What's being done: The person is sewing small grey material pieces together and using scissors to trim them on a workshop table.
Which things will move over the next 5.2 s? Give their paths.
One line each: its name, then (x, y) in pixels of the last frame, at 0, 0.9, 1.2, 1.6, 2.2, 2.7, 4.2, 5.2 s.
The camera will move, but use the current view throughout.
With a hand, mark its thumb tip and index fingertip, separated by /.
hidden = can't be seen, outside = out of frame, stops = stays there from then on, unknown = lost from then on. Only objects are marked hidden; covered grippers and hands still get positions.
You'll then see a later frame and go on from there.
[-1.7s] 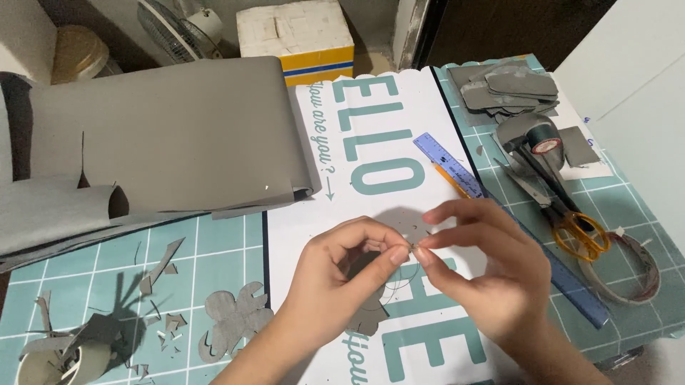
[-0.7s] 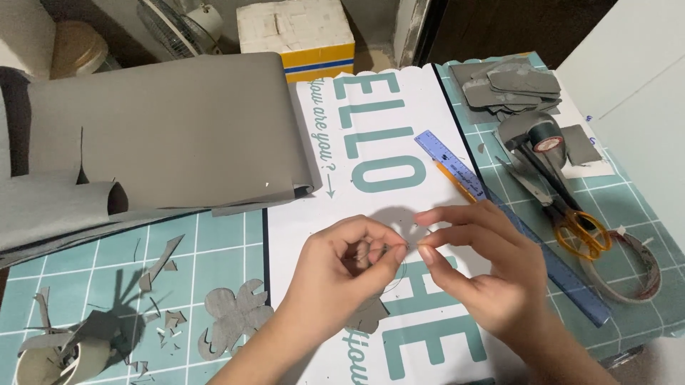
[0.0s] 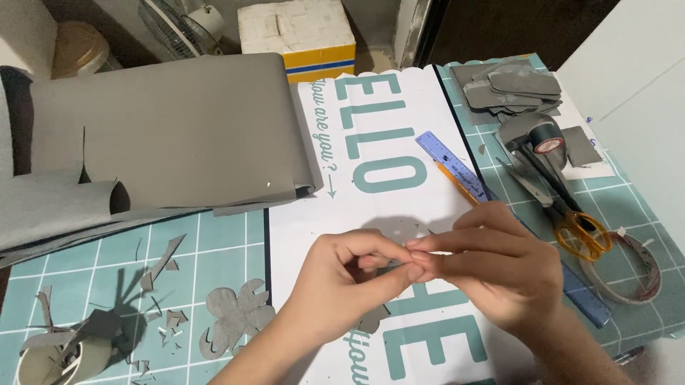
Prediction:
orange-handled scissors: (560, 214) (560, 214) (560, 214) (556, 213) (493, 305) (462, 314) (554, 244) (550, 239)
sewing needle with thread: (414, 260) (406, 251) (402, 246) (402, 250) (406, 252) (411, 254) (419, 259) (479, 265)
left hand: (419, 268)/(425, 264) (405, 254)/(402, 266) (397, 255)/(403, 253) (399, 260)/(406, 256) (402, 263)/(408, 261) (406, 264)/(412, 262) (414, 267)/(421, 263) outside
right hand: (420, 270)/(419, 259) (433, 291)/(430, 305) (554, 242)/(563, 239) (573, 238)/(590, 241) (474, 335)/(484, 338) (459, 357)/(483, 356) (558, 263)/(577, 260) (494, 179)/(503, 184)

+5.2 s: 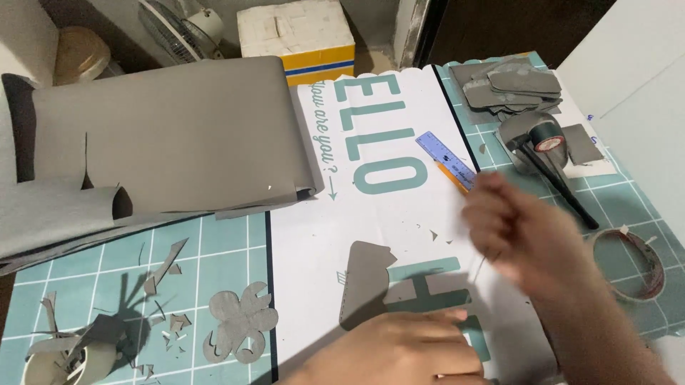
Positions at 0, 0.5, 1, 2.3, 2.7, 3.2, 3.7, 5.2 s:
grey cat-shaped material piece: (365, 281) (365, 281) (369, 279) (385, 194) (385, 224) (406, 244) (398, 227) (396, 212)
sewing needle with thread: (481, 265) (460, 225) (437, 182) (440, 204) (440, 215) (457, 221) (451, 211) (402, 226)
left hand: outside (447, 342)/(475, 319) (377, 277)/(374, 256) (382, 225)/(379, 212) (409, 253)/(408, 228) (391, 241)/(395, 236) (376, 224)/(379, 222) (384, 245)/(393, 233)
right hand: (495, 179)/(503, 184) (601, 90)/(596, 104) (452, 153)/(445, 174) (424, 218)/(460, 194) (422, 229)/(456, 197) (447, 183)/(458, 186) (479, 178)/(486, 176) (413, 232)/(416, 240)

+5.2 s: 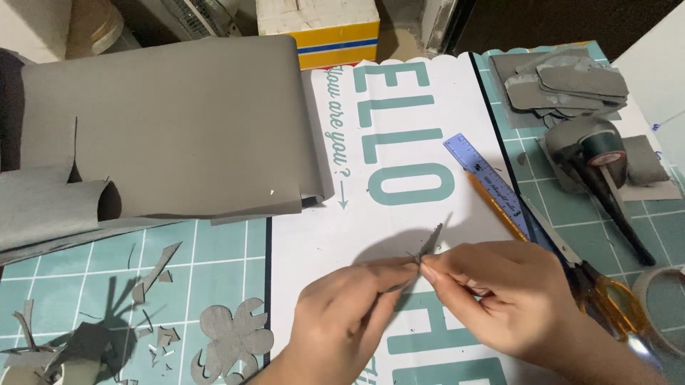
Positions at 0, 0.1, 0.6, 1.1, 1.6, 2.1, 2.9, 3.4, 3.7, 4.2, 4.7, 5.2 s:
grey cat-shaped material piece: (417, 262) (421, 257) (403, 251) (412, 260) (414, 263) (414, 263) (425, 333) (430, 345) (414, 331) (424, 314) (421, 311) (428, 319)
sewing needle with thread: (421, 260) (420, 260) (447, 271) (445, 289) (442, 295) (441, 295) (427, 291) (426, 297) (414, 279) (416, 265) (420, 271) (430, 284)
left hand: (397, 286)/(410, 273) (390, 282)/(405, 270) (396, 290)/(401, 285) (415, 300)/(417, 312) (421, 304)/(420, 314) (419, 305)/(418, 315) (416, 304)/(414, 294) (417, 307)/(405, 308) (397, 286)/(392, 280) (409, 280)/(404, 281) (404, 271)/(400, 275) (414, 284)/(409, 284)
right hand: (434, 270)/(437, 279) (434, 268)/(443, 284) (456, 267)/(463, 258) (457, 279)/(466, 277) (461, 288)/(462, 286) (465, 278)/(460, 286) (438, 287)/(451, 294) (422, 302)/(442, 304) (432, 279)/(419, 262) (441, 272)/(427, 256) (431, 260)/(438, 272) (434, 267)/(457, 289)

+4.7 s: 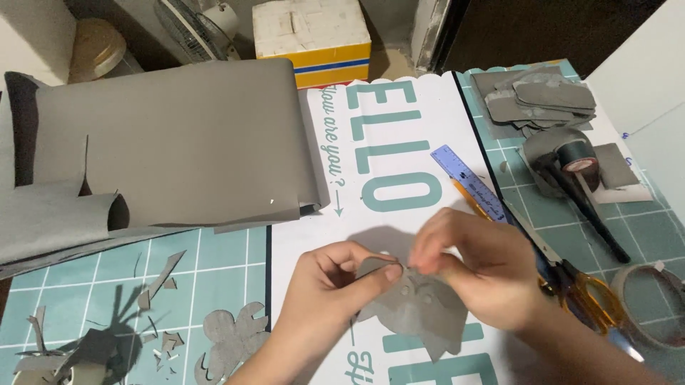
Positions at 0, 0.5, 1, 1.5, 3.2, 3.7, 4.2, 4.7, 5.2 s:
grey cat-shaped material piece: (413, 306) (419, 313) (402, 296) (394, 282) (411, 267) (405, 268) (402, 275) (401, 263) (406, 254)
sewing needle with thread: (410, 267) (419, 278) (403, 269) (408, 270) hidden (458, 271) (415, 257) (413, 259) (406, 263)
left hand: (396, 269)/(393, 273) (406, 281)/(402, 282) (394, 265)/(395, 263) (395, 274)/(397, 267) (395, 274)/(389, 261) (385, 263)/(384, 251) (387, 262)/(387, 250) (391, 275)/(394, 263) (373, 282)/(391, 265)
right hand: (420, 257)/(426, 268) (423, 263)/(443, 282) (413, 253)/(425, 273) (414, 255)/(435, 276) unknown

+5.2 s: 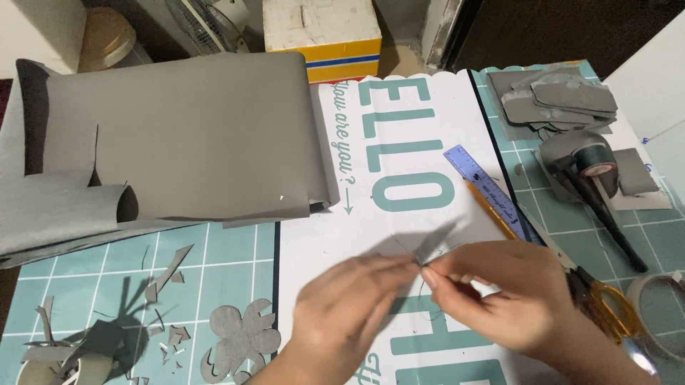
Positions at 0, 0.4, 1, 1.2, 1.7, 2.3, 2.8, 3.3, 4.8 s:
grey cat-shaped material piece: (423, 257) (418, 257) (451, 314) (446, 312) (390, 241) (387, 236) (384, 245) (391, 248) (437, 307)
sewing needle with thread: (421, 265) (415, 253) (504, 184) (501, 178) (436, 228) (435, 236) (410, 248) (420, 233) (549, 181)
left hand: (387, 284)/(407, 267) (392, 279)/(408, 271) (432, 296)/(431, 288) (426, 291)/(425, 282) (365, 232)/(362, 226) (356, 227)/(352, 221) (365, 254)/(376, 238) (391, 253)/(384, 238) (411, 277)/(402, 290)
right hand: (431, 271)/(438, 285) (428, 262)/(425, 254) (513, 177)/(509, 178) (512, 170)/(507, 183) (443, 225)/(426, 193) (431, 240)/(456, 259) (414, 252)/(439, 268) (454, 222)/(427, 231) (595, 134)/(589, 136)

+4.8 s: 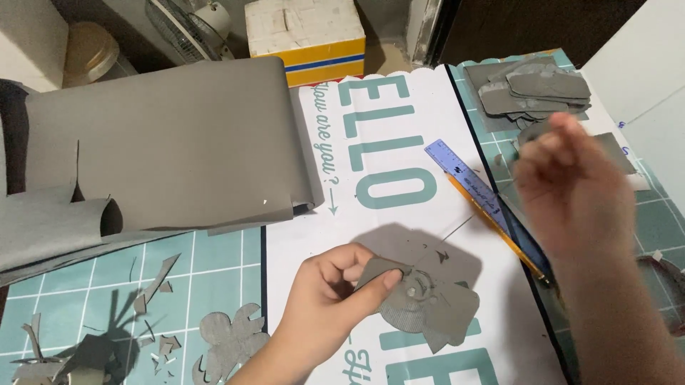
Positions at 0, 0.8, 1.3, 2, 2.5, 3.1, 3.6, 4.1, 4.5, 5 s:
grey cat-shaped material piece: (420, 302) (409, 300) (407, 291) (391, 275) (398, 276) (398, 252) (372, 244) (389, 259) stops
sewing needle with thread: (524, 171) (603, 157) (536, 193) (413, 259) (410, 258) (404, 266) (433, 254) (429, 275) stops
left hand: (393, 274)/(386, 287) (383, 269)/(364, 288) (380, 265)/(367, 281) (381, 258)/(385, 249) (391, 268)/(391, 258) (370, 286)/(391, 272) (371, 275)/(366, 265) (398, 288)/(378, 313) stops
right hand: (565, 123)/(559, 125) (682, 145)/(681, 154) unknown

